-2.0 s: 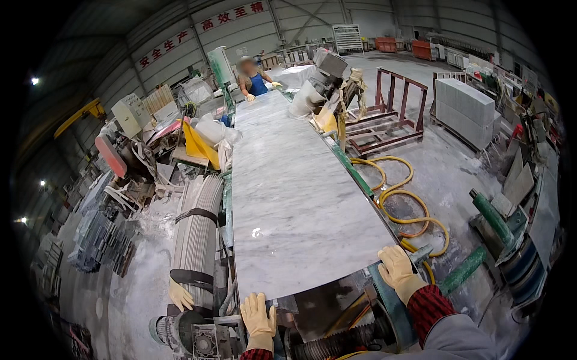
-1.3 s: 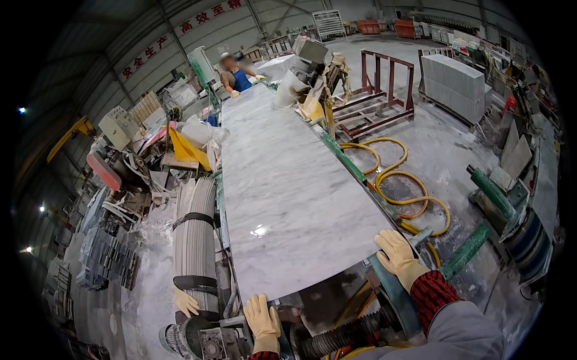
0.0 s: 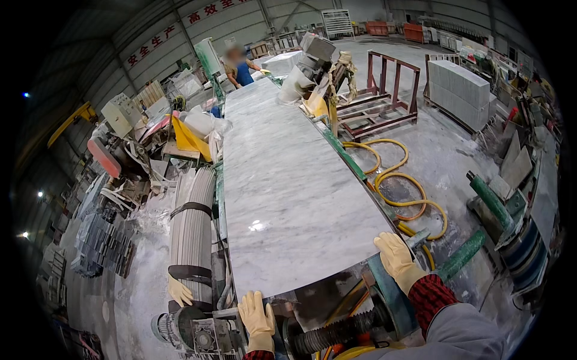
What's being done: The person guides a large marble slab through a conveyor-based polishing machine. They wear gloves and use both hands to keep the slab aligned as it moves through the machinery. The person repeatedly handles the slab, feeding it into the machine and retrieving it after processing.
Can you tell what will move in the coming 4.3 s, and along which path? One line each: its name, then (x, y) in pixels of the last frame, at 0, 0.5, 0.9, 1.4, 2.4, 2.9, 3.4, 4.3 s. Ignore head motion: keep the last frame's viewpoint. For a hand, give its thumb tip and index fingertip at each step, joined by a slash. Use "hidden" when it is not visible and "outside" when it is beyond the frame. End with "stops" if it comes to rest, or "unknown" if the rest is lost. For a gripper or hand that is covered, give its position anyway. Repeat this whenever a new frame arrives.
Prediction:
right hand: (384, 251)/(378, 241) (384, 252)/(379, 241) (384, 254)/(379, 243) (385, 255)/(380, 244) (386, 257)/(381, 247) (387, 259)/(382, 248) stops

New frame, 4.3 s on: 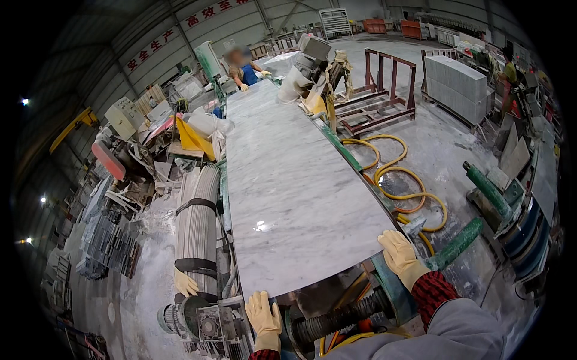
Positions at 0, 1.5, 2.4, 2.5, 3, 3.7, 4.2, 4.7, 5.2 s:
white marble slab: (309, 238) (310, 241) (307, 245) (306, 246) (312, 245) (311, 244) (315, 247) stops
left hand: (275, 305)/(264, 293) (276, 309)/(264, 297) (276, 312)/(264, 300) (276, 313)/(265, 300) (277, 266)/(259, 252) (262, 268)/(246, 253) (315, 279)/(301, 265) (281, 266)/(267, 250) (353, 293)/(347, 270)
right hand: (387, 250)/(381, 238) (389, 253)/(385, 242) (391, 254)/(386, 244) (393, 254)/(387, 244) (397, 254)/(390, 244) (395, 257)/(389, 248) (394, 262)/(390, 251) stops

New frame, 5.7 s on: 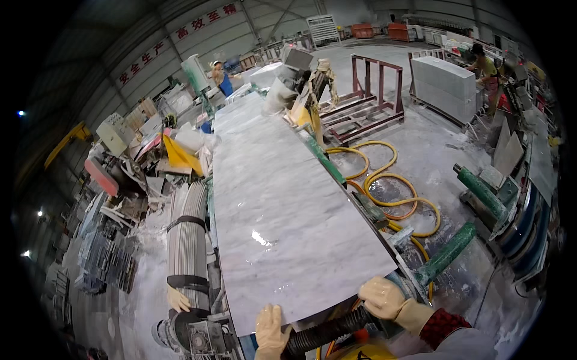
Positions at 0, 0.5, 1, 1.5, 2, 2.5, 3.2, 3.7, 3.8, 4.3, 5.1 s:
white marble slab: (302, 259) (300, 268) (335, 316) (339, 315) (366, 314) (484, 244) (506, 273) (517, 256) (519, 252) (527, 230) (531, 218)
left hand: (293, 326)/(279, 306) (291, 331)/(277, 313) (303, 337)/(295, 321) (293, 308)/(277, 294) (290, 327)/(273, 316) (440, 252)/(427, 264) (485, 262)/(475, 266) (502, 242)/(494, 249) (502, 239)/(495, 248) (499, 238)/(491, 249) (507, 225)/(499, 237)
right hand: (367, 303)/(363, 298) (319, 291)/(323, 289) (355, 340)/(350, 338) (348, 349)/(346, 345) (360, 349)/(356, 345) (494, 272)/(493, 264) (521, 280)/(518, 279) (503, 320)/(495, 323) (506, 313)/(498, 317) (522, 281)/(514, 292) (531, 265)/(524, 276)

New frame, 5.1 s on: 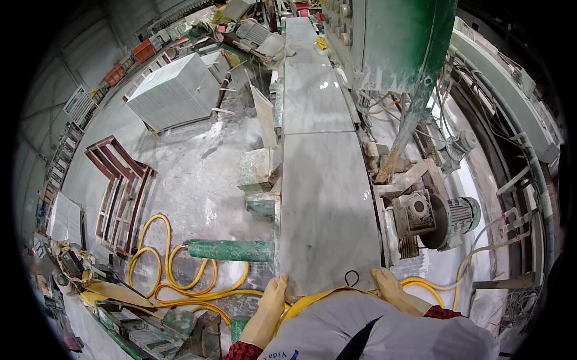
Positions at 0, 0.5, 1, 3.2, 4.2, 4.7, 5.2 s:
white marble slab: (327, 209) (328, 201) (327, 196) (324, 227) (293, 310) stops
left hand: (283, 275)/(289, 282) (282, 274)/(286, 279) (283, 268)/(289, 275) outside outside outside outside
right hand: (372, 267)/(371, 277) (372, 265)/(373, 276) (370, 260)/(372, 271) (306, 240)/(292, 227) outside outside outside

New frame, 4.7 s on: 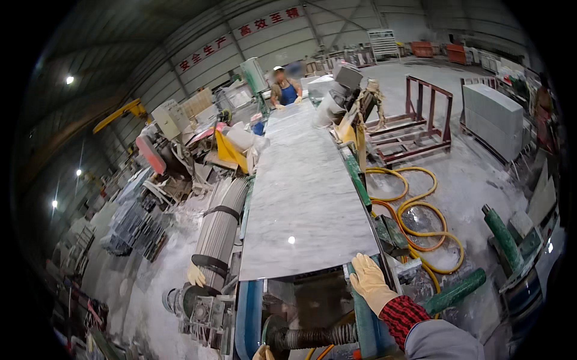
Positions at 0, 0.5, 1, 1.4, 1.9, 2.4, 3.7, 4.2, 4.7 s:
white marble slab: (307, 236) (298, 237) (296, 237) (299, 238) (298, 240) (296, 239) (297, 243) stops
left hand: (272, 347)/(265, 342) (272, 312)/(260, 297) (273, 288)/(264, 275) stops
right hand: (352, 276)/(355, 258) (363, 267)/(365, 251) (368, 274)/(371, 258) (366, 272)/(370, 258) (366, 271)/(368, 256) (366, 272)/(370, 256) (371, 273)/(369, 261) stops

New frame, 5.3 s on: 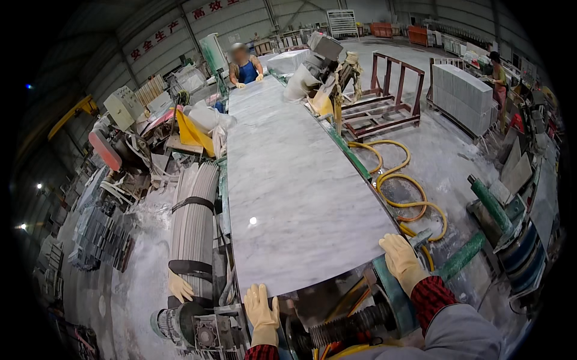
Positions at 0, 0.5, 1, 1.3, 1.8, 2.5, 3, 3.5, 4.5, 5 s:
white marble slab: (307, 237) (307, 238) (307, 239) (308, 240) (307, 241) (308, 242) (309, 243) (309, 244) (309, 242) (311, 247)
left hand: (276, 299)/(261, 286) (275, 301)/(262, 287) (276, 302)/(262, 288) (276, 303)/(262, 289) (277, 304)/(262, 291) (277, 306)/(264, 294) (277, 307)/(264, 294) (277, 308)/(264, 296) (272, 309)/(266, 299) (273, 311)/(268, 301)
right hand: (388, 252)/(383, 243) (388, 254)/(384, 244) (389, 255)/(384, 245) (389, 256)/(385, 246) (390, 258)/(386, 247) (391, 260)/(386, 250) (391, 261)/(387, 251) (392, 262)/(388, 252) (393, 264)/(388, 254) (394, 266)/(391, 256)

